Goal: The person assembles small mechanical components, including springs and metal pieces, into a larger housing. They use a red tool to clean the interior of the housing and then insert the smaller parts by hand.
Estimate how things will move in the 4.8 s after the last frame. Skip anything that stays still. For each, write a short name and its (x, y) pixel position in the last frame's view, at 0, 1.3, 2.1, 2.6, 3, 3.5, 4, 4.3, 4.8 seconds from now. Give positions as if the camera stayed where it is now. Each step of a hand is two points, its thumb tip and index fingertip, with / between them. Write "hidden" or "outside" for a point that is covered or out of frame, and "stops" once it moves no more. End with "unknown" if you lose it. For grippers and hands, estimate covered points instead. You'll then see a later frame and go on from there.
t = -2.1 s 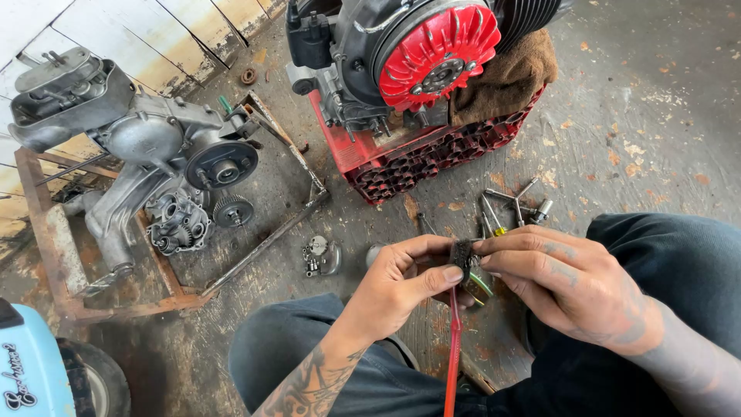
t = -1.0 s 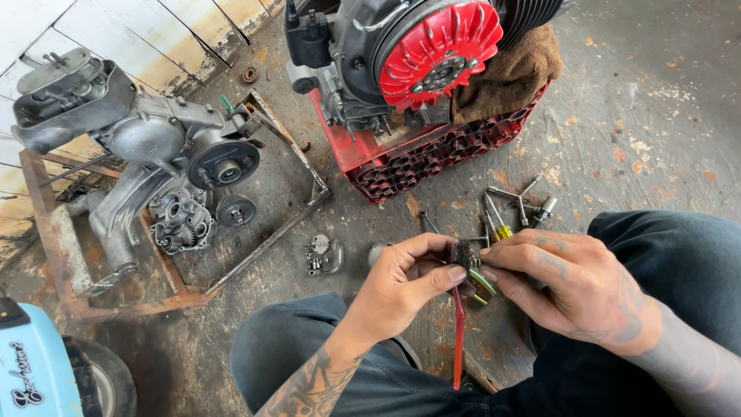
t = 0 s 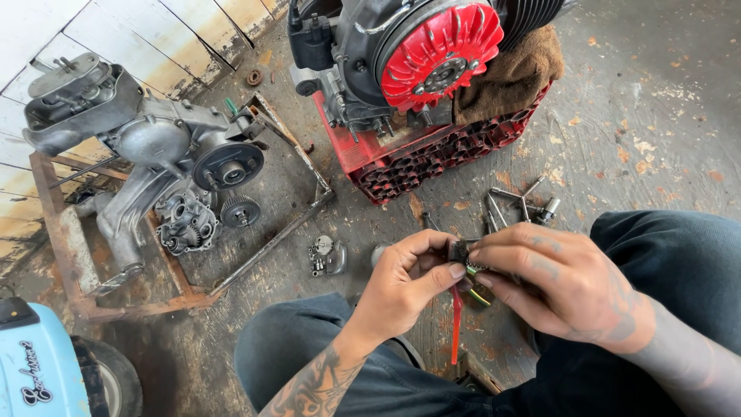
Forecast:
red toothbrush: (456, 299) (447, 297) (451, 295) (451, 294) (463, 255) (450, 302) (449, 305) (458, 256) (445, 298)
left hand: (459, 274)/(466, 253) (458, 276)/(460, 264) (457, 274)/(459, 260) (457, 274)/(458, 257) (461, 277)/(462, 259) (460, 282)/(465, 268) (462, 284)/(463, 273) (459, 276)/(462, 255) (462, 276)/(462, 262)
right hand: (489, 283)/(479, 257) (485, 281)/(482, 269) (492, 281)/(481, 255) (479, 287)/(476, 253) (483, 274)/(483, 270) (485, 290)/(488, 277) (484, 296)/(487, 274) stops

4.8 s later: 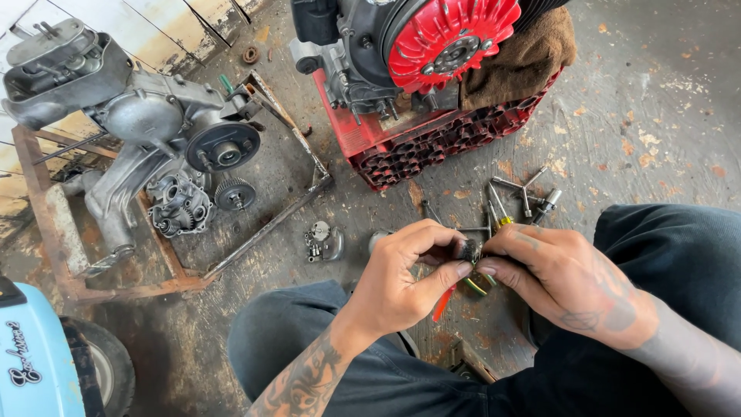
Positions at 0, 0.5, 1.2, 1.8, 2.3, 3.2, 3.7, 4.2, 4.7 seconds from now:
red toothbrush: (448, 293) (449, 293) (450, 300) (443, 292) (456, 282) (478, 215) (473, 232) (471, 230) (435, 236)
small metal coil spring: (478, 255) (478, 259) (484, 267) (481, 257) (487, 248) (477, 263) (488, 261) (496, 257) (531, 244)
left hand: (465, 271)/(466, 256) (462, 271)/(464, 260) (466, 282)/(470, 266) (460, 268)/(465, 249) (464, 271)/(471, 228) (453, 266)/(452, 248) (457, 271)/(466, 248) (461, 268)/(467, 243) (421, 244)/(416, 211)
right hand: (489, 271)/(489, 263) (488, 279)/(488, 255) (496, 287)/(492, 263) (494, 278)/(494, 267) (500, 268)/(497, 254) (488, 289)/(493, 263) (496, 282)/(496, 267) (506, 278)/(507, 265) (550, 260)/(543, 252)

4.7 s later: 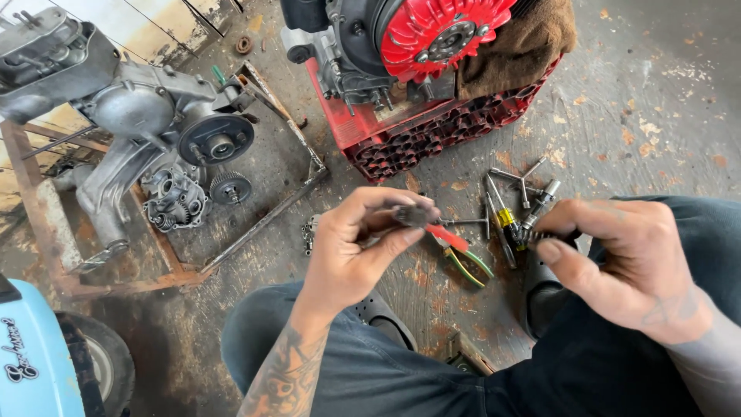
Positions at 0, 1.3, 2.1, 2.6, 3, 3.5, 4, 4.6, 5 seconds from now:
red toothbrush: (435, 229) (447, 250) (417, 303) (416, 291) (426, 298) (420, 318) (419, 316) (425, 316) (425, 316)
small metal coil spring: (533, 236) (500, 231) (492, 242) (482, 243) (481, 237) (474, 237) (474, 243) (473, 241) (475, 251)
left hand: (422, 238)/(416, 204) (451, 257)/(473, 237) (440, 256)/(458, 234) (450, 264)/(454, 239) (445, 255)/(449, 233) (434, 243)/(452, 239) (436, 248)/(450, 241) (438, 248)/(455, 236) (443, 252)/(460, 243)
right hand: (552, 253)/(546, 245) (521, 246)/(509, 242) (497, 261)/(500, 251) (496, 254)/(496, 252) (480, 255)/(480, 237) (490, 247)/(482, 229) (489, 256)/(491, 262) (477, 265)/(486, 259) (479, 257)/(489, 264)

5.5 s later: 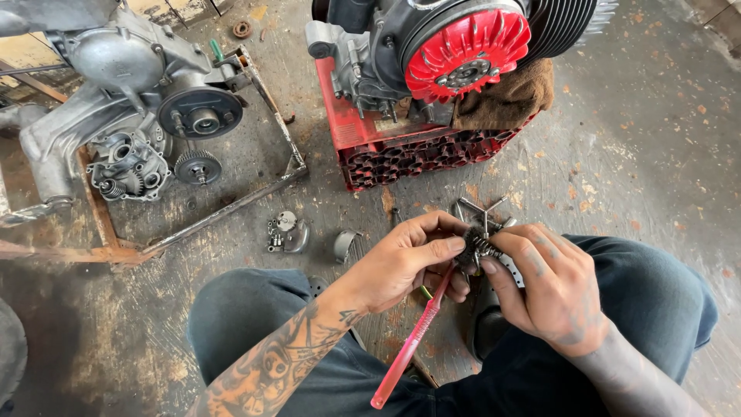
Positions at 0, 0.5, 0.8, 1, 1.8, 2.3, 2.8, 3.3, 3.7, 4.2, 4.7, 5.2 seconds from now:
red toothbrush: (432, 306) (433, 304) (436, 309) (436, 309) (420, 282) (437, 259) (431, 257) (416, 278) (444, 276) (455, 285) (451, 293) (448, 287)
small metal coil spring: (486, 248) (482, 245) (484, 249) (489, 242) (492, 241) (492, 242) (490, 254) (477, 268) (487, 249) (482, 258) (483, 230) (494, 242)
left hand: (456, 244)/(470, 239) (452, 243)/(466, 239) (458, 249)/(474, 241) (459, 251)/(474, 243) (452, 246)/(468, 236) (458, 258)/(470, 239) (469, 271)/(479, 248) (458, 246)/(468, 229) (461, 256)/(471, 234) (460, 260)/(467, 238) (462, 257)/(458, 235) (456, 251)/(451, 231)
right hand: (490, 258)/(496, 240) (493, 259)/(490, 238) (492, 258)/(507, 255) (498, 253)/(511, 248) (505, 259)/(489, 255) (503, 260)/(494, 250) (498, 272)/(496, 247) (483, 280)/(489, 267) (494, 266)/(498, 248) (491, 265)/(496, 254) (482, 228)/(497, 231) (470, 252)/(484, 250)

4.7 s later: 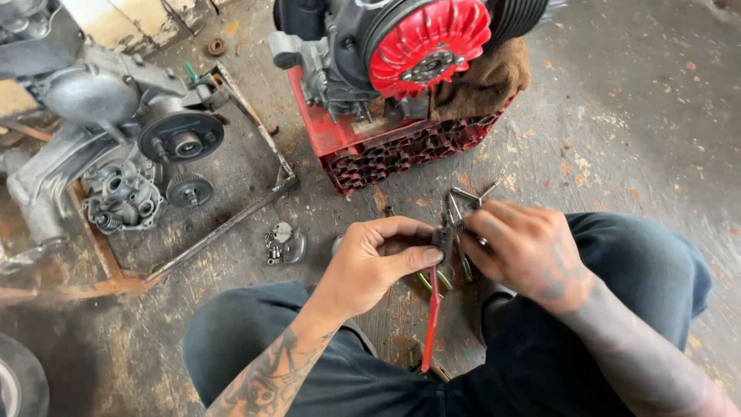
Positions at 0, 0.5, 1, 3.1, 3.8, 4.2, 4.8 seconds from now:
red toothbrush: (434, 295) (437, 296) (445, 280) outside (102, 285) (201, 267) (210, 256)
small metal coil spring: (461, 231) (472, 242) (484, 255) hidden (294, 225) (254, 220) hidden
left hand: (442, 259)/(438, 238) (437, 254)/(431, 234) (412, 238)/(407, 220) outside (197, 285)/(199, 270) (240, 261)/(236, 261) (242, 258)/(238, 260)
right hand: (459, 229)/(474, 231) (450, 253)/(465, 251) (488, 273)/(482, 268) (578, 199)/(555, 190) (298, 230)/(290, 223) (253, 224)/(257, 215) (270, 229)/(268, 223)

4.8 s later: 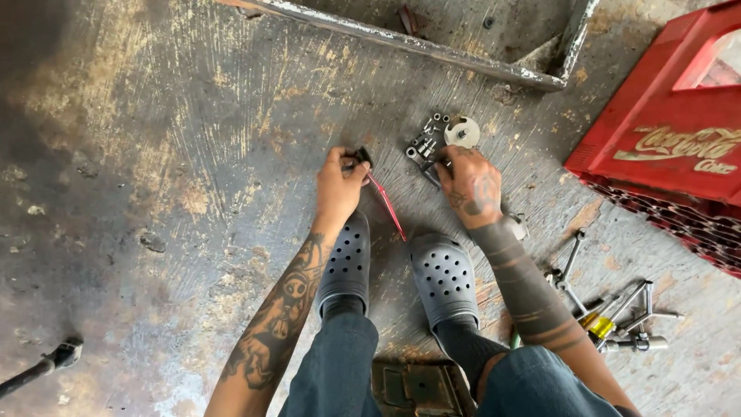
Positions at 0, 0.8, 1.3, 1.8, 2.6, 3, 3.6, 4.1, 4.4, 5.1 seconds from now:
red toothbrush: (381, 192) (396, 184) (396, 184) (396, 184) (442, 175) (448, 239) (398, 300) (410, 267) (412, 242) (419, 246)
rounded grey metal cover: (515, 228) (515, 228) (481, 232) (405, 219) (342, 214) (337, 226) (353, 250) (368, 232) (362, 232) (360, 232)
left hand: (366, 164)/(353, 154) (367, 173)/(359, 158) (410, 194)/(409, 189) (391, 190)/(407, 200) (312, 206)/(339, 193) (316, 277)/(299, 197) (338, 330)/(276, 235) (360, 313)/(299, 218) (350, 316)/(290, 217) (350, 307)/(291, 214)
right hand: (437, 167)/(441, 158) (523, 193)/(532, 176) (471, 247)/(498, 202) (440, 233)/(449, 180) (437, 200)/(435, 203) (459, 261)/(446, 253) (420, 301)/(420, 285) (422, 272)/(431, 261) (418, 248)/(436, 246) (429, 249)/(441, 246)

